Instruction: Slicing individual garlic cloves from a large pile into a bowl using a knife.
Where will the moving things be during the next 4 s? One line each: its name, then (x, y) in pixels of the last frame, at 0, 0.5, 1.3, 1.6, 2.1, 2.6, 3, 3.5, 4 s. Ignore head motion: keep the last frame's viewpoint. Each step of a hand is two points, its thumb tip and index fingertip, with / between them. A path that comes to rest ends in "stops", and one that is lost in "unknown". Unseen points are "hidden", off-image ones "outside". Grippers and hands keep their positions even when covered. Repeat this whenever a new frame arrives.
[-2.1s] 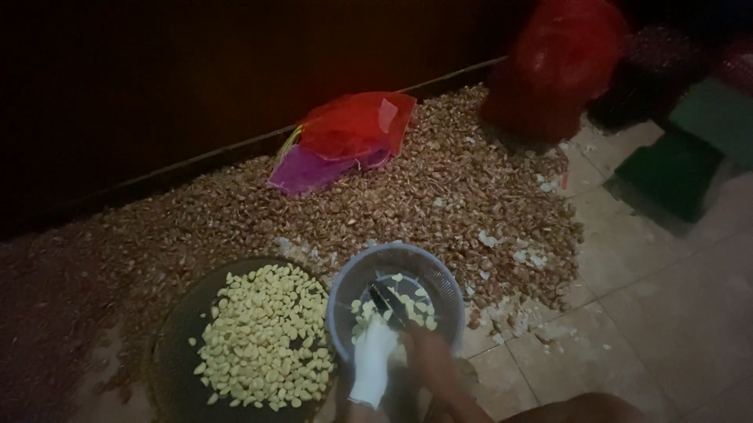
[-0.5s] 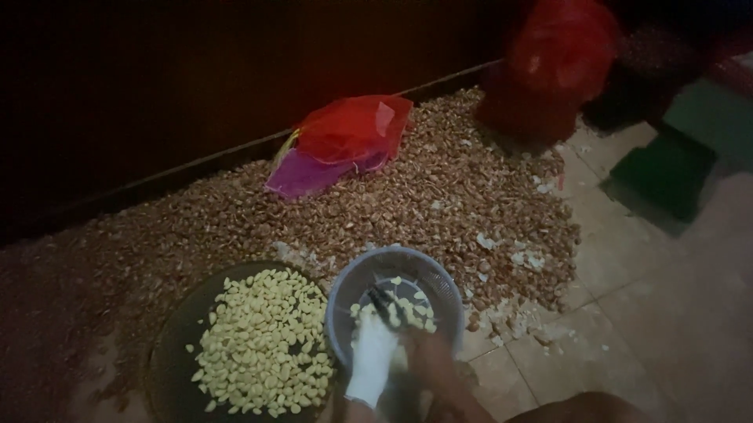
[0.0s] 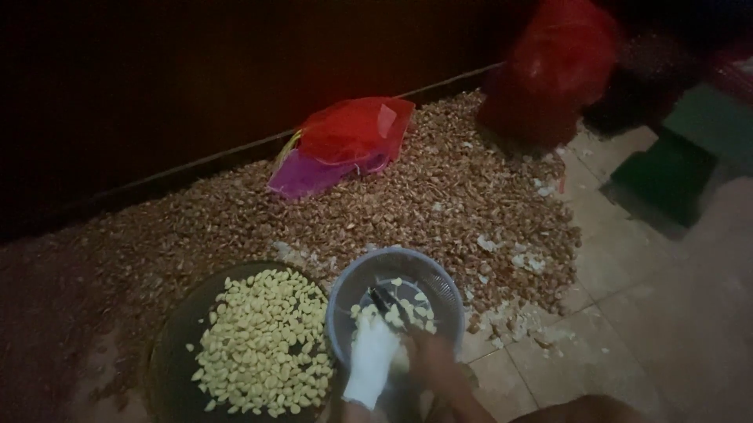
dark-bladed knife: (393, 309) (386, 314) (399, 307) (399, 307) (403, 304) (382, 313) (380, 315) (381, 337) (385, 327)
handful of peeled garlic cloves: hidden hidden hidden hidden (295, 351) (379, 347) (373, 339) (373, 341) (378, 334)
left hand: (376, 335)/(375, 326) (399, 346)/(393, 337) (379, 331)/(376, 323) (304, 343)/(300, 338) (307, 351)/(301, 353) (383, 370)/(393, 350) (382, 354)/(387, 348) (342, 322)/(365, 323) (351, 318)/(373, 322)
right hand: (409, 346)/(407, 332) (403, 367)/(402, 337) (418, 341)/(415, 324) (417, 338)/(418, 317) (418, 338)/(421, 318) (395, 360)/(398, 335) (403, 340)/(396, 338) (405, 368)/(401, 352) (405, 362)/(401, 347)

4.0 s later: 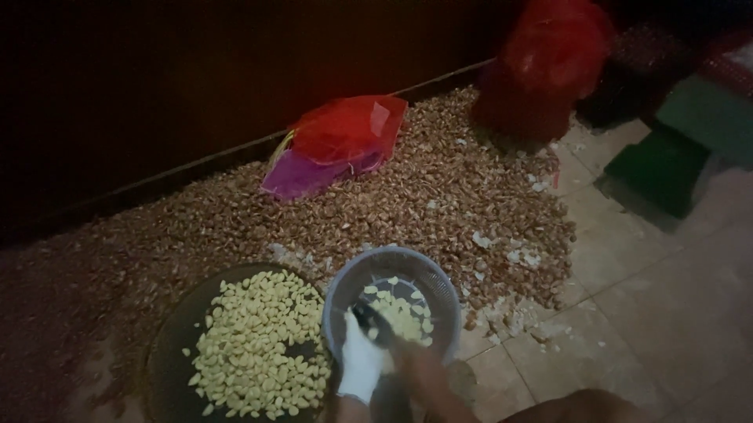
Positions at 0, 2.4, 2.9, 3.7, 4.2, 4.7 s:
dark-bladed knife: (378, 325) (382, 316) (387, 308) (403, 302) (393, 304) (394, 304)
handful of peeled garlic cloves: (371, 333) (374, 329) (374, 324) (388, 314) hidden hidden
left hand: (344, 317)/(366, 321) (347, 309)/(372, 305) (382, 338)/(380, 331) (390, 319)/(387, 287) (377, 341)/(374, 319) (294, 363)/(292, 363)
right hand: (398, 359)/(395, 345) (401, 350)/(397, 337) (401, 337)/(402, 329) (413, 331)/(414, 311) (411, 334)/(412, 314) (409, 335)/(415, 321)

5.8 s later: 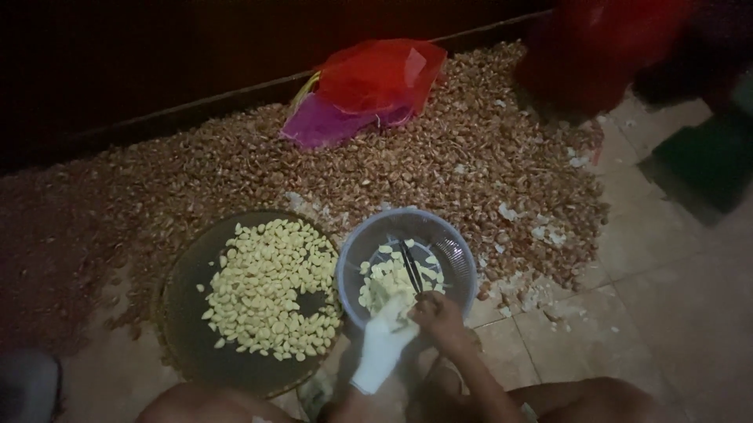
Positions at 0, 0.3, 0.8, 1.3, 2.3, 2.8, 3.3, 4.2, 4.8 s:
dark-bladed knife: (413, 274) (397, 279) (390, 286) (396, 282) (403, 276) (407, 273) stops
handful of peeled garlic cloves: (399, 309) (389, 310) (374, 297) (381, 298) (385, 287) (393, 287) (394, 290) hidden hidden
left hand: (407, 327)/(402, 299) (391, 312)/(397, 304) (380, 313)/(369, 290) (374, 302)/(375, 287) (384, 298)/(388, 299) (380, 294)/(392, 292) (361, 284)/(397, 280) (362, 310)/(361, 304) (309, 315)/(306, 319)
right hand: (412, 317)/(416, 301) (410, 315)/(409, 307) (407, 316)/(406, 307) (408, 313)/(410, 311) (414, 313)/(417, 307) (418, 305)/(421, 298) (421, 304)/(420, 294) (427, 302)/(433, 288) (424, 306)/(431, 294)

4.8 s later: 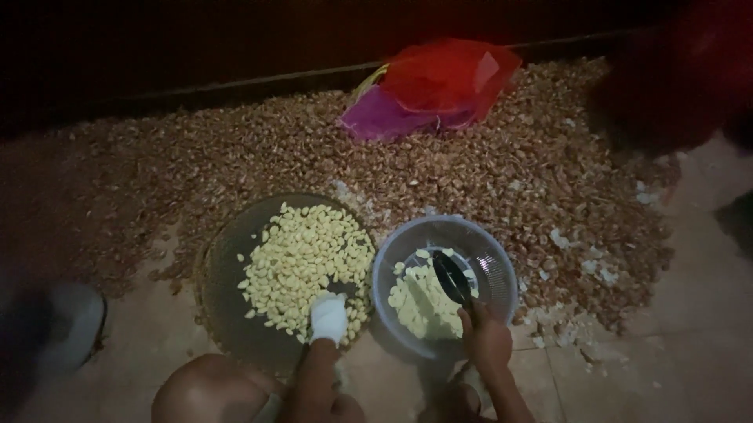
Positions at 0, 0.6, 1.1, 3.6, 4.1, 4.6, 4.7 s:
dark-bladed knife: (454, 281) (444, 276) (437, 278) (426, 291) (444, 272) (439, 282) (438, 279)
handful of peeled garlic cloves: (328, 298) (430, 306) (424, 306) (417, 303) (429, 288) (426, 296) (426, 295)
left hand: (342, 300)/(338, 302) (435, 326)/(441, 297) (427, 312)/(434, 308) (395, 273)/(422, 270) (428, 306)/(430, 295) (432, 311)/(430, 300) (423, 296)/(423, 278)
right hand: (462, 314)/(470, 303) (441, 315)/(442, 311) (443, 314)/(445, 308) (443, 329)/(439, 315) (453, 306)/(458, 292) (449, 319)/(452, 305) (450, 318)/(452, 305)

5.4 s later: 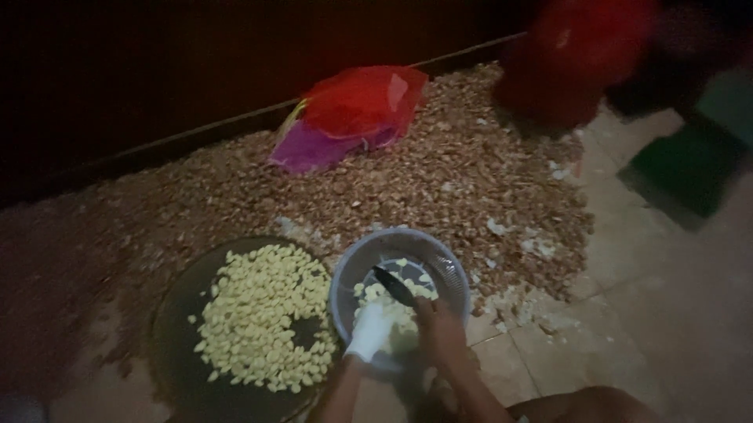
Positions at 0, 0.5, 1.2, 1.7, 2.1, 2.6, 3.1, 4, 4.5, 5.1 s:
dark-bladed knife: (398, 289) (400, 288) (385, 290) (382, 293) (401, 287) (395, 283) (407, 284) (386, 298) stops
handful of peeled garlic cloves: hidden (294, 351) (354, 319) (375, 325) (382, 318) (383, 324) (380, 312) (373, 315) stops
left hand: (391, 310)/(390, 308) (306, 356)/(306, 352) (354, 319)/(356, 301) (377, 333)/(389, 324) (388, 325)/(389, 304) (392, 331)/(393, 336) (383, 323)/(378, 301) (388, 330)/(379, 312) (387, 326)/(370, 298) (387, 337)/(385, 335)
right hand: (419, 320)/(419, 304) (416, 319)/(420, 298) (396, 334)/(400, 309) (386, 342)/(386, 321) (400, 325)/(399, 309) (401, 328)/(402, 311) (415, 321)/(417, 309) (399, 336)/(406, 328) (401, 330)/(399, 318) (398, 339)/(395, 319)

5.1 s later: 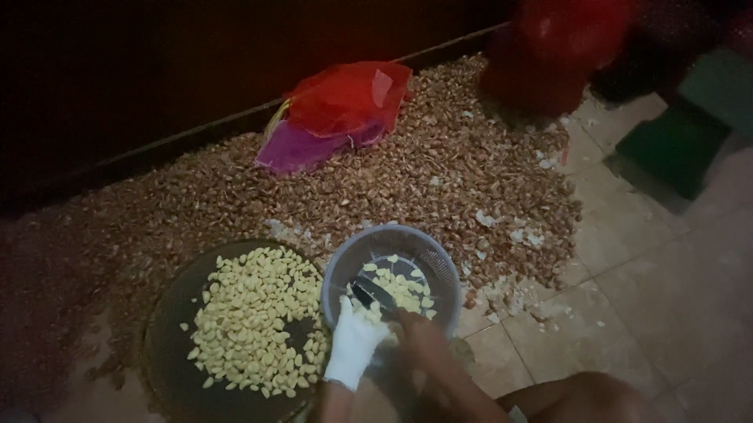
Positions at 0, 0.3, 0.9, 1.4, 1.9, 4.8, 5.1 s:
dark-bladed knife: (379, 295) (391, 285) (393, 287) (395, 287) (394, 290) (374, 297) (387, 290)
handful of peeled garlic cloves: hidden hidden hidden hidden (294, 344) (367, 308) (373, 300)
left hand: (382, 334)/(380, 333) (385, 324)/(387, 319) (370, 292)/(374, 288) (330, 316)/(327, 305) (309, 348)/(308, 344) (356, 304)/(366, 300) (379, 315)/(371, 300)
right hand: (393, 336)/(389, 317) (404, 317)/(406, 309) (409, 322)/(410, 305) (410, 320)/(417, 299) (408, 322)/(415, 301) (397, 337)/(400, 319) (404, 325)/(402, 317)

